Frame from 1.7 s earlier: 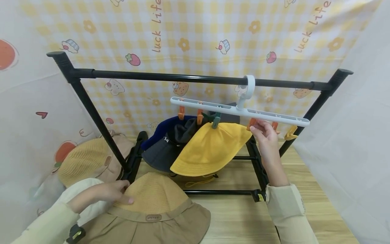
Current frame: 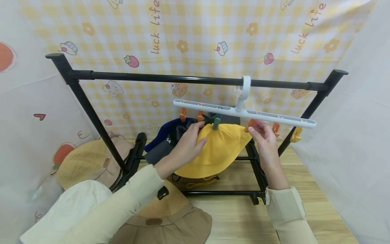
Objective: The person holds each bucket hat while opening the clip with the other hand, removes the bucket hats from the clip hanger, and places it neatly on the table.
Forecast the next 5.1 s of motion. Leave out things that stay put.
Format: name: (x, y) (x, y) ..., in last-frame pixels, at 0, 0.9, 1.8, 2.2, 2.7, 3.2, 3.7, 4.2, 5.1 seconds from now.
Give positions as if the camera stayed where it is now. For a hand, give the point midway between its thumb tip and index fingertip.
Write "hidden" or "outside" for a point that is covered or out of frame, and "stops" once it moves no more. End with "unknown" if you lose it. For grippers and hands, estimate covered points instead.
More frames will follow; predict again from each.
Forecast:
yellow bucket hat: (215, 150) (215, 154) (216, 157) (214, 157) (215, 157) (214, 158) (209, 161) (208, 164) (222, 211)
left hand: (203, 130) (211, 128) (212, 131) (211, 130) (211, 129) (209, 131) (205, 136) (203, 140) (224, 190)
right hand: (251, 124) (220, 130) (219, 123) (219, 120) (221, 118) (221, 118) (220, 120) (221, 122) (224, 122)

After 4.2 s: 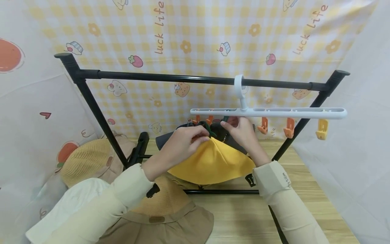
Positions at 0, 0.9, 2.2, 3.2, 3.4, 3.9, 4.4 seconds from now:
yellow bucket hat: hidden (234, 207) (230, 205) (220, 212) stops
white clip hanger: (245, 112) (247, 111) (247, 110) (246, 112) (243, 112) (235, 114) (233, 113)
left hand: (207, 139) (227, 187) (207, 195) (205, 170) (200, 142) (198, 119) (199, 117)
right hand: (223, 121) (227, 122) (227, 121) (223, 122) (221, 122) (212, 121) (211, 121)

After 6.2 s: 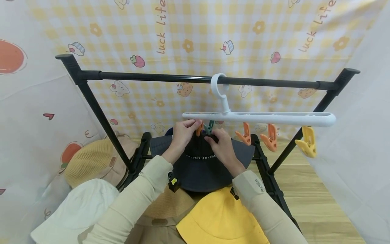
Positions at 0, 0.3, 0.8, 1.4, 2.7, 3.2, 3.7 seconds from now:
dark gray lettered bucket hat: (200, 160) (201, 161) (206, 160) (222, 157) hidden (298, 150) (283, 131)
white clip hanger: (227, 116) (225, 116) (214, 112) (204, 110) stops
left hand: (199, 121) (197, 120) (185, 115) (176, 115) (176, 119) stops
right hand: (204, 138) (205, 137) (210, 136) (240, 136) unknown

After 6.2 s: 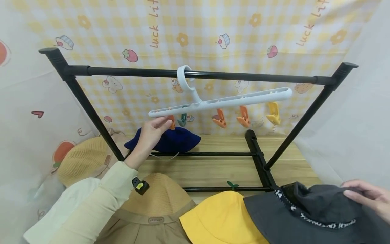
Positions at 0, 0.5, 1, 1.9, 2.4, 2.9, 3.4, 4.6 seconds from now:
dark gray lettered bucket hat: (317, 213) (295, 214) (299, 213) stops
blue bucket hat: (171, 140) (171, 140) (171, 140) (171, 140) (171, 140) (167, 149) (175, 149) (192, 168)
white clip hanger: (199, 106) (199, 105) (199, 105) (199, 106) (217, 108) (239, 110) (236, 107) (242, 106)
left hand: (168, 118) (169, 118) (169, 118) (168, 120) (185, 127) (201, 130) (172, 122) (190, 140)
right hand: (342, 191) (305, 184) (288, 214) (281, 204) (209, 162) (192, 139) (187, 145) (193, 149)

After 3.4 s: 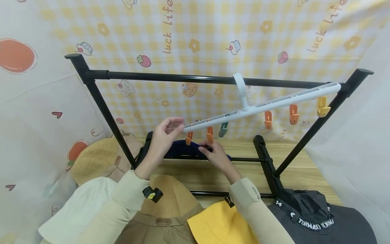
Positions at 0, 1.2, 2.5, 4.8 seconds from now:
blue bucket hat: (186, 150) (203, 170) (206, 168) (294, 161)
white clip hanger: (247, 111) (253, 110) (238, 108) (220, 112)
left hand: (183, 124) (200, 143) (189, 135) (166, 121)
right hand: (196, 147) (202, 152) (210, 157) (314, 161)

